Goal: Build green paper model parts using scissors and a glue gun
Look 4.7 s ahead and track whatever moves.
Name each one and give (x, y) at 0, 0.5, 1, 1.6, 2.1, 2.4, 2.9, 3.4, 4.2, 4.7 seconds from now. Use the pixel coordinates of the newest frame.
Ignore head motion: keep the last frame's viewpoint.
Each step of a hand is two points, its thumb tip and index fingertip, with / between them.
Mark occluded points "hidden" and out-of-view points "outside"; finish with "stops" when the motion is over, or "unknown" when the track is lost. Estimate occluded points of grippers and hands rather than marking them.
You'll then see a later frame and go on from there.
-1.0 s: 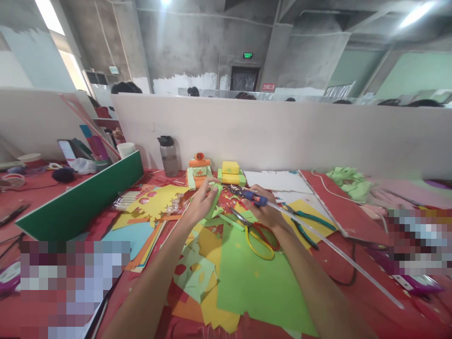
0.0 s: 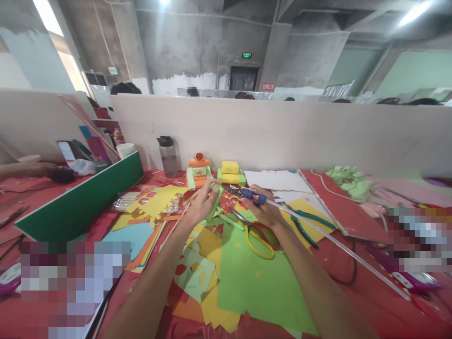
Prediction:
blue hot glue gun: (251, 196) (253, 195) (254, 195) (255, 195) (255, 194) (257, 192) (266, 186) (264, 187) (265, 199) (265, 199)
green paper tube with yellow cap: (215, 201) (216, 200) (215, 200) (214, 200) (214, 200) (214, 201) (213, 200) (214, 201) (221, 203) (231, 204)
left hand: (221, 188)/(223, 183) (221, 188)/(223, 184) (224, 190)/(223, 185) (224, 190)/(222, 187) (225, 190)/(222, 186) (224, 190)/(221, 187) (223, 188)/(221, 186) (223, 190)/(221, 185) (229, 196)/(222, 189) (230, 201)/(226, 188)
right hand: (242, 197)/(248, 200) (243, 196)/(250, 201) (243, 197)/(251, 202) (244, 196)/(250, 201) (244, 196)/(251, 202) (247, 197)/(249, 201) (254, 197)/(258, 200) (259, 198)/(266, 202) (235, 208)/(230, 191) (233, 210)/(223, 195)

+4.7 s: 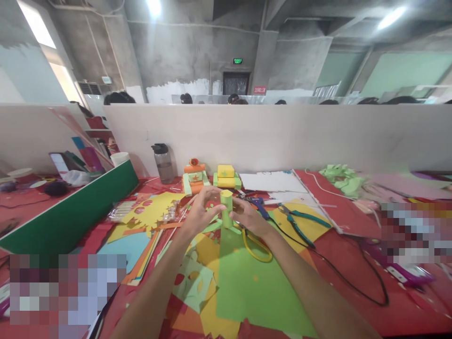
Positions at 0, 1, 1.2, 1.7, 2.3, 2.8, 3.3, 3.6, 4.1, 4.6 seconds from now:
green paper tube with yellow cap: (226, 208) (240, 208) (242, 208) (242, 208) (241, 210) (242, 208) (241, 209) (243, 207) (244, 208) (235, 221)
left hand: (225, 205)/(220, 192) (223, 205)/(224, 209) (220, 202)/(219, 208) (211, 203)/(223, 197) (225, 216)/(240, 209) (224, 218)/(240, 212) (223, 218)/(237, 213) (217, 202)/(215, 203) (211, 207)/(211, 214) (211, 220)/(214, 227)
right hand: (228, 215)/(218, 199) (225, 211)/(235, 212) (227, 208)/(237, 211) (228, 208)/(236, 212) (231, 212)/(236, 215) (231, 213)/(233, 213) (230, 212)/(233, 213) (228, 208)/(238, 210) (233, 204)/(238, 202) (225, 224)/(227, 223)

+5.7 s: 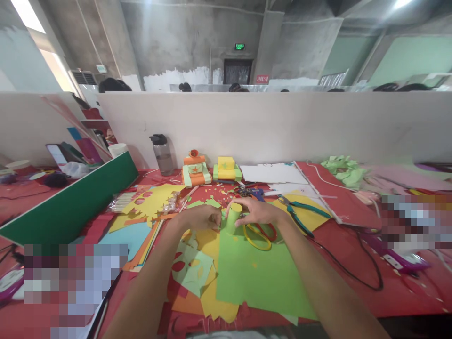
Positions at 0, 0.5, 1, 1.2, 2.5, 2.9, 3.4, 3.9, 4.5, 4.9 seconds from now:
left hand: (216, 227)/(218, 226) (208, 184)/(207, 182) (210, 184)/(208, 183) (220, 199)/(217, 195) (218, 189)/(215, 192) (218, 190)/(217, 195) (220, 194)/(217, 197) (220, 194)/(217, 197) (227, 196)/(225, 197) (228, 197)/(225, 198)
right hand: (234, 227)/(226, 214) (232, 228)/(223, 213) (235, 222)/(223, 199) (231, 218)/(223, 202) (227, 220)/(218, 202) (231, 217)/(224, 202) (234, 220)/(224, 203) (240, 210)/(229, 198) (229, 191)/(229, 195) (226, 195)/(227, 198)

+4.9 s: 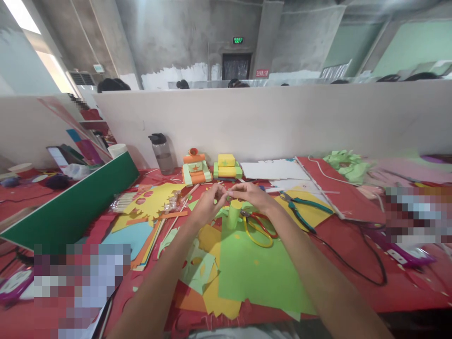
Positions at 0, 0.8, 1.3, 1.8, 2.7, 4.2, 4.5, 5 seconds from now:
left hand: (228, 196)/(226, 196) (217, 190)/(213, 193) (218, 194)/(214, 188) (214, 193)/(218, 189) (218, 195)/(219, 194) (221, 190)/(218, 194) (223, 192)/(220, 196) (253, 245)/(254, 246)
right hand: (227, 193)/(228, 197) (233, 186)/(235, 190) (236, 183)/(236, 187) (233, 185)/(233, 189) (228, 191)/(230, 195) (259, 194)/(268, 197) (255, 194)/(261, 195) (250, 186)/(252, 190)

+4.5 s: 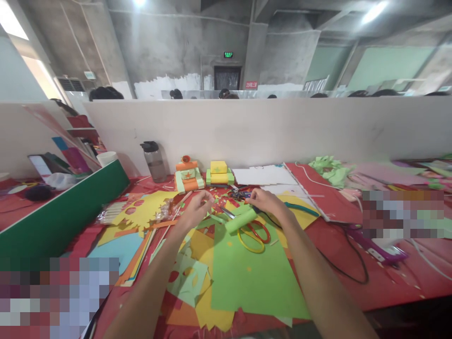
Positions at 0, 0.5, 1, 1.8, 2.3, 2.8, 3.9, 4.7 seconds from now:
green paper tube with yellow cap: (240, 220) (240, 220) (249, 225) (205, 185) (213, 188) (218, 188) (216, 188) (218, 192)
left hand: (215, 199)/(212, 203) (244, 251)/(246, 252) (238, 235)/(241, 237) (199, 191)/(195, 193) (205, 192)/(202, 193) (208, 194)/(205, 195) (207, 193)/(204, 194) (197, 188)/(193, 192)
right hand: (247, 200)/(252, 201) (241, 192)/(244, 196) (243, 199)/(241, 202) (348, 208)/(345, 220) (234, 228)/(221, 224) (272, 172)/(271, 166) (224, 217)/(216, 215) (215, 189)/(218, 186)

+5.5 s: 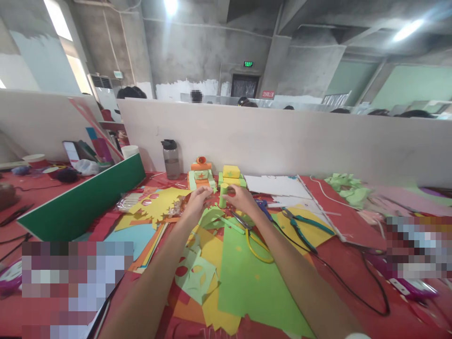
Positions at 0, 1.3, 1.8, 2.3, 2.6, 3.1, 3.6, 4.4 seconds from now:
green paper tube with yellow cap: (223, 196) (227, 187) stops
left hand: (215, 189)/(210, 191) (233, 204)/(230, 205) (234, 205)/(231, 205) (225, 202)/(233, 205) (229, 199)/(231, 197) (234, 198)/(230, 202) (234, 198)/(231, 202) (237, 201)/(233, 203)
right hand: (223, 195)/(226, 188) (232, 204)/(233, 198) (231, 206)/(232, 198) (236, 200)/(234, 195) (235, 199)/(237, 194) (239, 196)/(238, 192) (236, 199)/(236, 194) (236, 204)/(236, 196)

